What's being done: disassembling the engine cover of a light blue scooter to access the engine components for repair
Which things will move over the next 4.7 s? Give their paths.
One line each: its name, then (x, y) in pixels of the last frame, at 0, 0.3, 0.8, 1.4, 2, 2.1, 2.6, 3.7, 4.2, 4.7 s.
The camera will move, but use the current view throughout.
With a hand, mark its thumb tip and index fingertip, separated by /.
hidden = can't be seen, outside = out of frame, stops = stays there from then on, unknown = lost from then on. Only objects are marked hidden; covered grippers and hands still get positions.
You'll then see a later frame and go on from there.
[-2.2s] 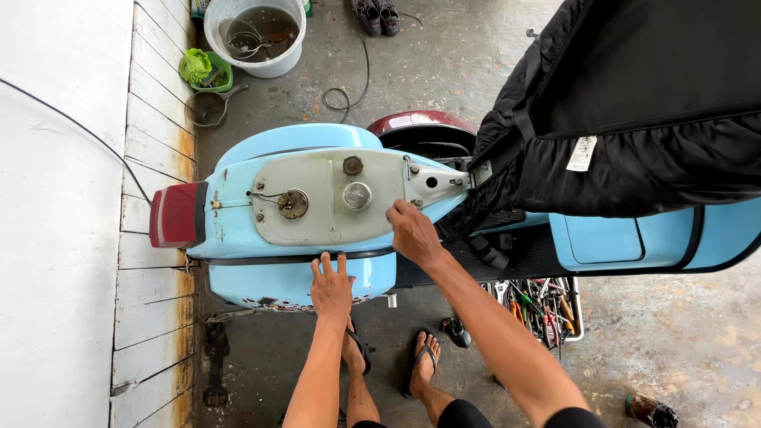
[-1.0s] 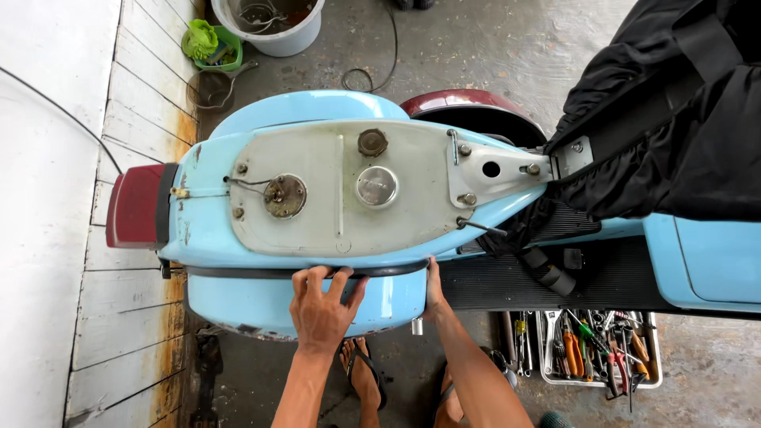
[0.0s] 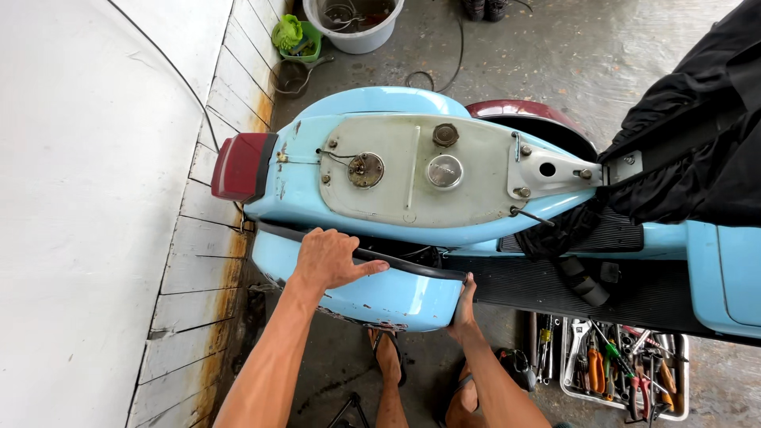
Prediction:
light blue scooter side cowl: (354, 289) (347, 318) (313, 412) (232, 352) (234, 313) (239, 306) (231, 296) (240, 291) stops
left hand: (383, 263)/(341, 263) (383, 308)/(337, 296) (336, 417)/(300, 389) (265, 400)/(246, 371) (239, 365)/(249, 337) (248, 339)/(256, 330) (215, 328)/(232, 319) (262, 315)/(258, 291) unknown
right hand: (472, 266)/(444, 271) (470, 318)/(437, 319) (450, 367)/(442, 355) (289, 416)/(300, 405) (248, 392)/(253, 373) (245, 386)/(252, 365) (242, 374)/(251, 363) (377, 372)/(379, 365) unknown

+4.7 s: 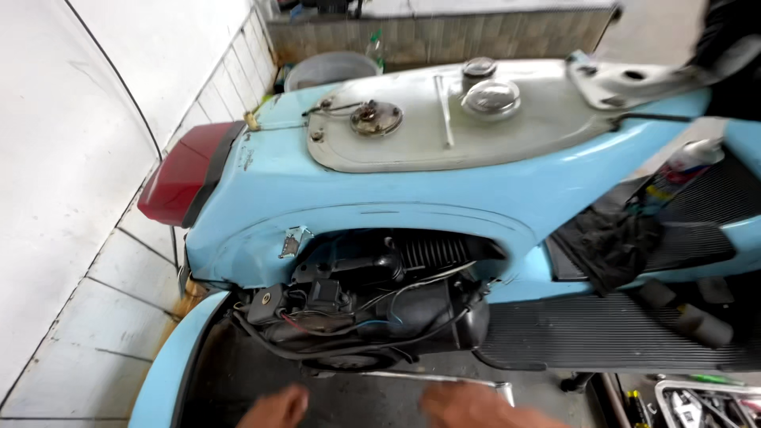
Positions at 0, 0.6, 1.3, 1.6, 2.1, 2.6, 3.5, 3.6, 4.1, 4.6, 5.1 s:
black spark plug cable: (357, 350) (360, 306) (390, 365) (386, 367) (403, 366) (399, 360) (177, 250) (187, 222) (222, 199) (242, 241) (259, 326)
left hand: (306, 378)/(288, 400) (295, 314)/(275, 308) (303, 363)/(283, 340) (299, 364)/(282, 343) (324, 358)/(298, 338) (325, 355)/(303, 341) (206, 270)/(208, 268) (210, 249)/(212, 250) (236, 226)/(227, 211) (258, 237)/(238, 217) (419, 366)/(413, 320)
right hand: (442, 405)/(429, 385) (432, 292)/(425, 273) (476, 343)/(470, 327) (477, 338)/(472, 323) (487, 352)/(481, 297) (493, 351)/(470, 301) (291, 162)/(283, 146) (296, 142)/(287, 128) (280, 102)/(272, 82) (385, 222)/(371, 200) (494, 356)/(504, 319)

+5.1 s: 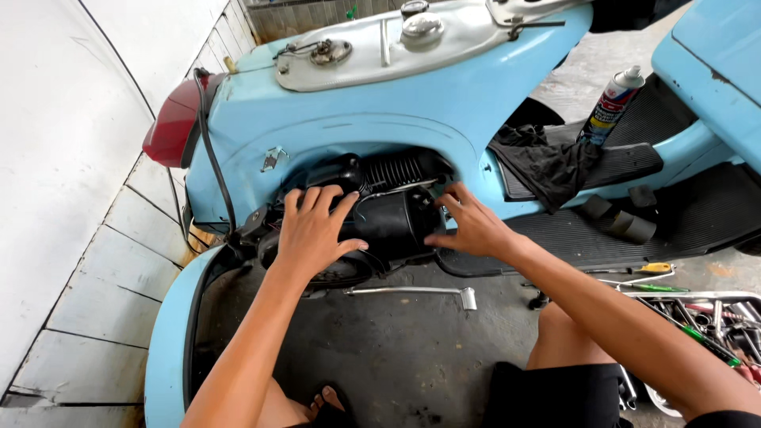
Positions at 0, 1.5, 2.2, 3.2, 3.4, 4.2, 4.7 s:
green and black handled screwdriver: hidden hidden hidden (450, 262) (441, 294) (378, 328) (377, 329)
left hand: (361, 235)/(351, 196) (389, 240)/(388, 210) (438, 251)/(439, 219) (404, 247)/(404, 218) (403, 250)/(408, 212) stops
right hand: (427, 232)/(433, 201) (565, 285)/(559, 279) (679, 338)/(675, 342) (484, 285)/(453, 258) (459, 314)/(434, 289) (377, 328)/(372, 320) (374, 330)/(368, 322)

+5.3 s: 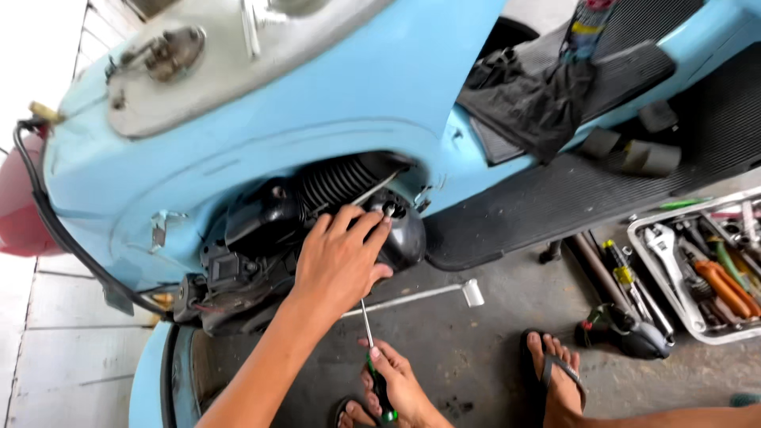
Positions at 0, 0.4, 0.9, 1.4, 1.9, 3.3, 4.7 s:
green and black handled screwdriver: (373, 357) (379, 342) (370, 352) (374, 346) stops
left hand: (386, 269)/(383, 218) (386, 266)/(384, 218) (364, 312)/(363, 338) (369, 306)/(377, 310) (372, 298)/(374, 302) (369, 303)/(376, 310) (369, 299)/(376, 302)
right hand: (372, 344)/(358, 340) (372, 347)/(373, 333) (373, 355)/(366, 366) (378, 365)/(381, 376) (387, 359)/(384, 376) (389, 370)/(378, 388) (383, 372)/(386, 381)

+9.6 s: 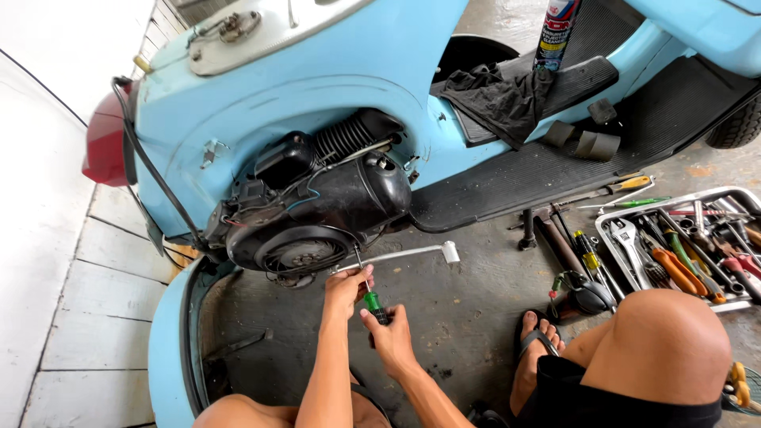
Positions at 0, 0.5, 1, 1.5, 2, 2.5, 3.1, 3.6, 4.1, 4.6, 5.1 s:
left hand: (371, 265)/(370, 269) (366, 264)/(369, 267) (362, 261)/(369, 264) (360, 261)/(369, 263) (358, 259)/(369, 260) (357, 258)/(368, 259) (357, 255)/(369, 256) (359, 256)/(368, 257) (357, 254)/(369, 255) (367, 259)/(372, 264) (362, 259)/(372, 266)

